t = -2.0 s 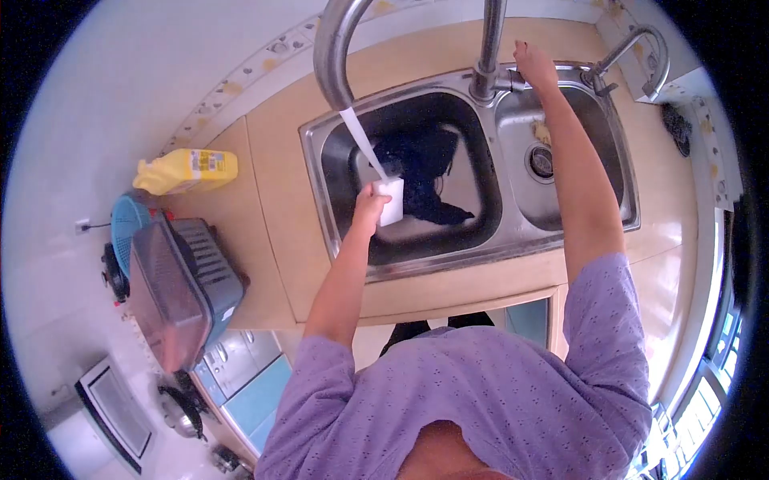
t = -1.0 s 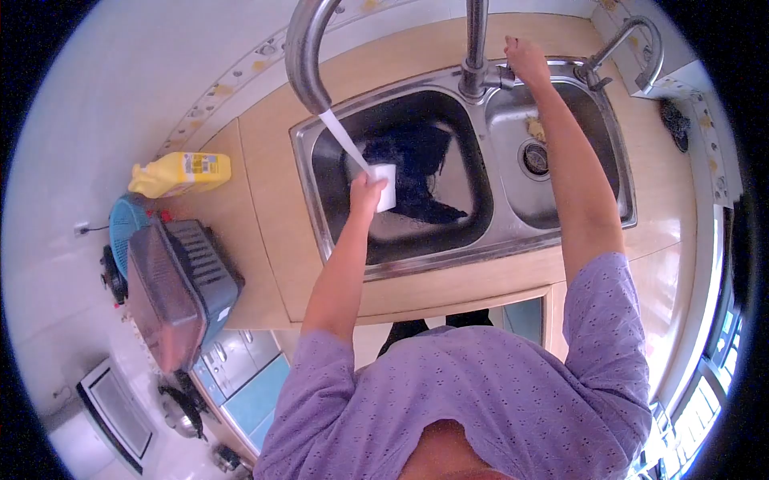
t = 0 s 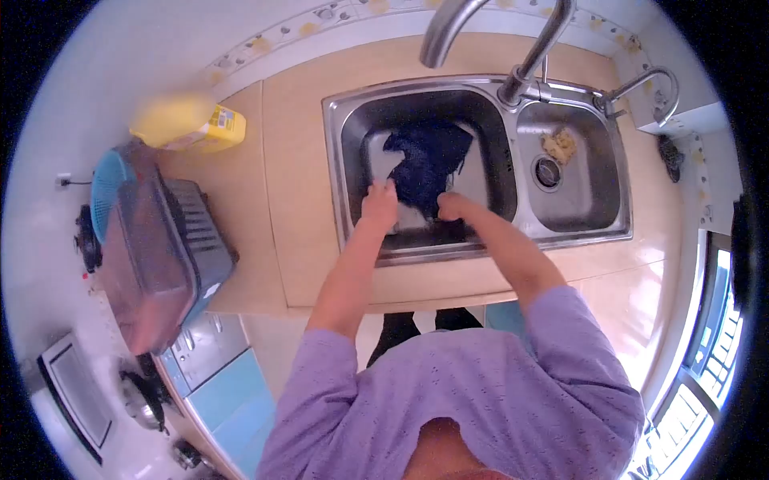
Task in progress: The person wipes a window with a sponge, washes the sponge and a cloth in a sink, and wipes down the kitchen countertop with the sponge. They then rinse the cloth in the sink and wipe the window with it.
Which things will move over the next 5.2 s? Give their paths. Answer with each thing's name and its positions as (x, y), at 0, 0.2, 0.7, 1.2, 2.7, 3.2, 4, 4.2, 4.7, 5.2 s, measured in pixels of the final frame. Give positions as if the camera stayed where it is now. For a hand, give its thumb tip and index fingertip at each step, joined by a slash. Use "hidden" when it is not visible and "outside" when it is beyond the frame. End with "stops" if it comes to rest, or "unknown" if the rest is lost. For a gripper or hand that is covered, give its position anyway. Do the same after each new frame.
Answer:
white rectangular sponge: (380, 192) (374, 203) (396, 204) (511, 161) (554, 197) stops
dark blue cloth: (427, 166) (429, 164) (442, 162) (452, 178) (387, 183) (418, 180) (408, 175) (410, 179) (438, 82) (503, 185)
left hand: (392, 203)/(389, 183) (404, 213)/(393, 189) (391, 209)/(387, 187) (430, 190)/(419, 162) (374, 111)/(379, 112) (251, 134)/(255, 132) (341, 134)/(352, 115) (277, 118)/(287, 109) unknown
right hand: (440, 220)/(443, 207) (453, 177)/(454, 164) (440, 219)/(447, 192) (516, 178)/(525, 171) (405, 158)/(401, 135) (525, 142)/(526, 130) (409, 179)/(420, 161) (456, 182)/(457, 170) unknown

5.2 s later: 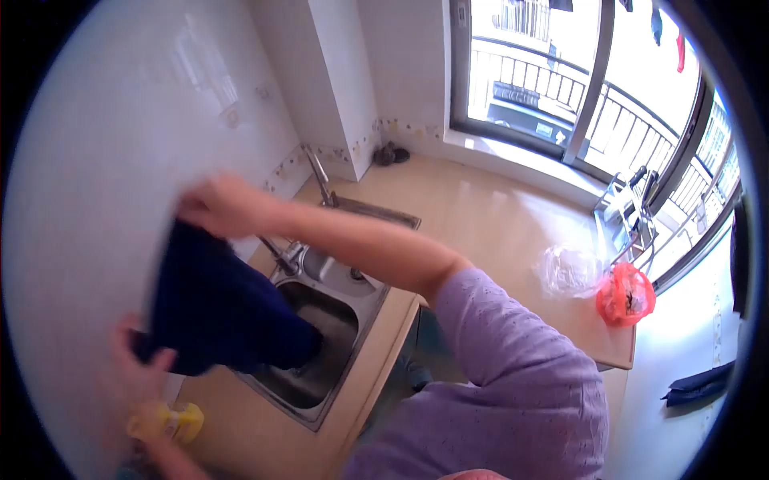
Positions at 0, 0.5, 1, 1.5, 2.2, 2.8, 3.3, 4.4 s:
dark blue cloth: (222, 306) (295, 347) (262, 339) (211, 323) (313, 355) (286, 337) (310, 350) (204, 330)
left hand: (160, 353)/(131, 317) (246, 386)/(241, 381) unknown
right hand: (184, 217)/(189, 215) (291, 293)/(296, 294) unknown

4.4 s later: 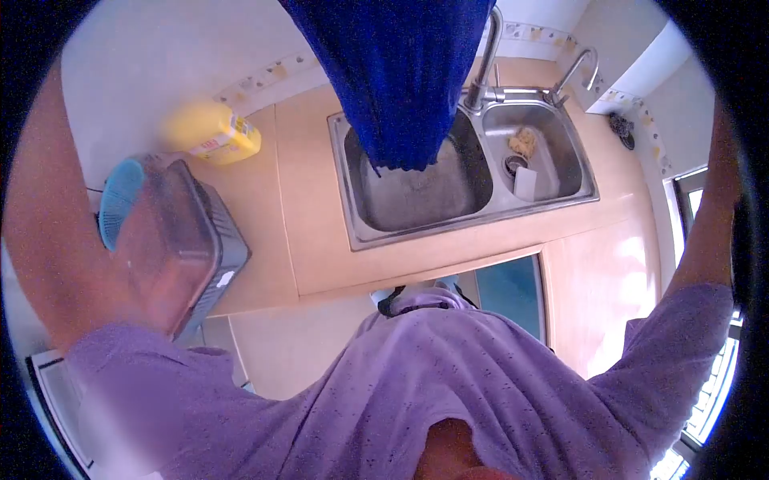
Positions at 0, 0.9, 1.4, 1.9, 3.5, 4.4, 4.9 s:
dark blue cloth: (394, 72) (413, 188) (413, 156) (408, 62) (402, 61) (415, 182) (426, 96)

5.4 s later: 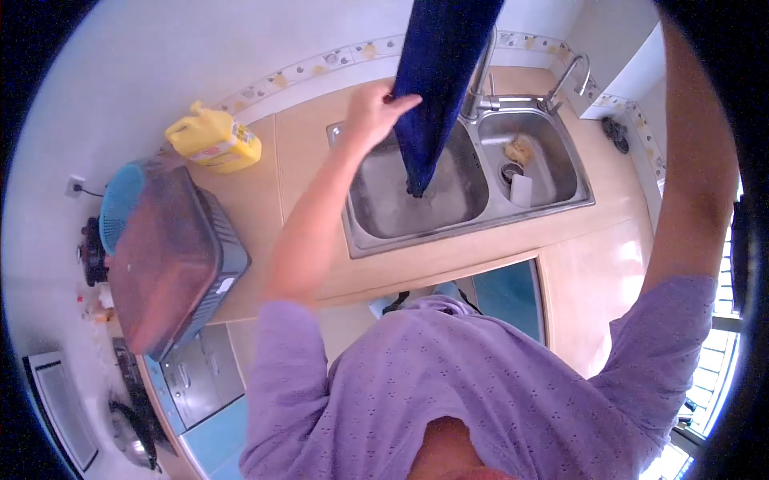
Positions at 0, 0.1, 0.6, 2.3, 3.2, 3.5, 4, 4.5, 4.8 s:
dark blue cloth: (439, 78) (437, 81) (436, 137) hidden (395, 146) (401, 154) (405, 160) (415, 172) (416, 173)
left hand: (417, 99)/(398, 100) (409, 97)/(384, 93) (380, 125)/(375, 123) unknown

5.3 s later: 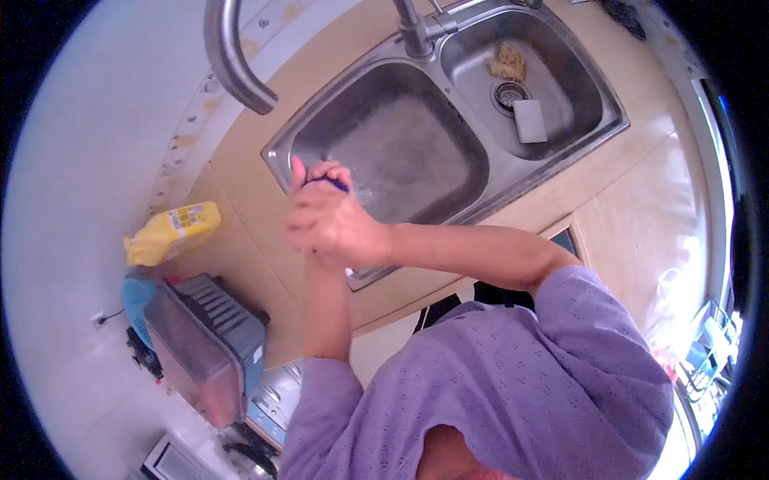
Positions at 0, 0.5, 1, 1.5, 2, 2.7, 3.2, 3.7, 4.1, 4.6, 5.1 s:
dark blue cloth: (327, 188) (357, 191) (346, 186) (304, 263) (300, 297) (294, 303) (290, 310) (291, 301) (307, 297) (286, 308) (274, 334)
round metal sink stopper: (397, 160) (397, 160) (397, 160) (397, 160) (397, 161) (389, 166) (346, 183) (388, 144) (396, 178) (445, 147) (446, 142)
left hand: (304, 164)/(312, 176) (378, 178)/(364, 184) (347, 152)/(343, 171) (250, 274)/(263, 281) (252, 307)/(262, 312) (253, 307)/(266, 312) (251, 316)/(264, 320) (239, 309)/(254, 316) (247, 291)/(263, 305) (223, 312)/(242, 321) (222, 341)/(239, 347)
right hand: (313, 242)/(308, 236) (349, 249)/(347, 244) (352, 228)/(340, 225) (410, 167)/(396, 157) (395, 172)/(390, 164) (404, 173)/(390, 151) (352, 188)/(349, 170) (396, 148)/(396, 140) (400, 180)/(405, 171) (461, 154)/(459, 147) (461, 144)/(452, 143)

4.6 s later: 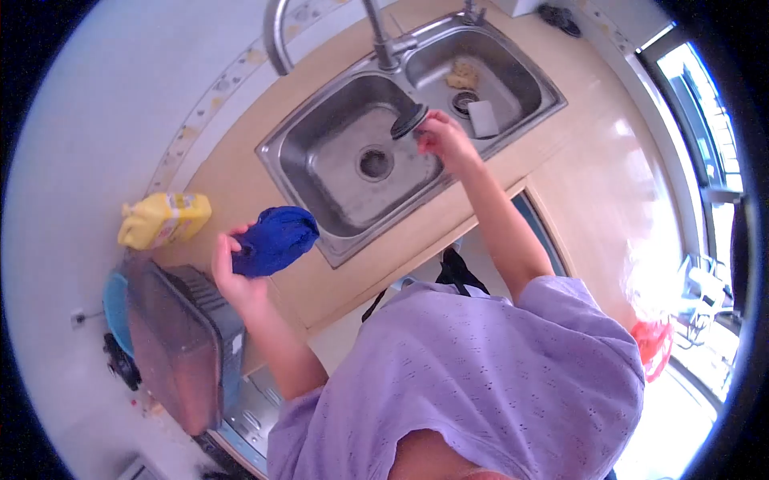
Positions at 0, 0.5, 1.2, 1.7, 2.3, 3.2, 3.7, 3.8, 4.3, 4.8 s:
dark blue cloth: (276, 240) (261, 272) (271, 271) (289, 247) (301, 228) (289, 235) (285, 264) (283, 264) (281, 270) (284, 260)
round metal sink stopper: (408, 121) (410, 124) (452, 69) (413, 2) (394, 3) (350, 151) (323, 164) (355, 159) (305, 158) (343, 154)
left hand: (218, 240)/(233, 251) (209, 278)/(225, 286) (220, 279)/(236, 287) (240, 261)/(254, 266) (246, 241)/(264, 247) (239, 244)/(255, 251) (246, 272)/(258, 279) (245, 272)/(257, 278) (241, 275)/(254, 282) (248, 264)/(259, 271)
right hand: (421, 122)/(419, 121) (421, 124)/(415, 125) (461, 71)/(454, 73) (415, 4)/(422, 5) (391, 6)/(394, 8) (352, 139)/(351, 139) (324, 156)/(326, 157) (352, 151)/(353, 150) (308, 153)/(308, 162) (343, 151)/(347, 152)

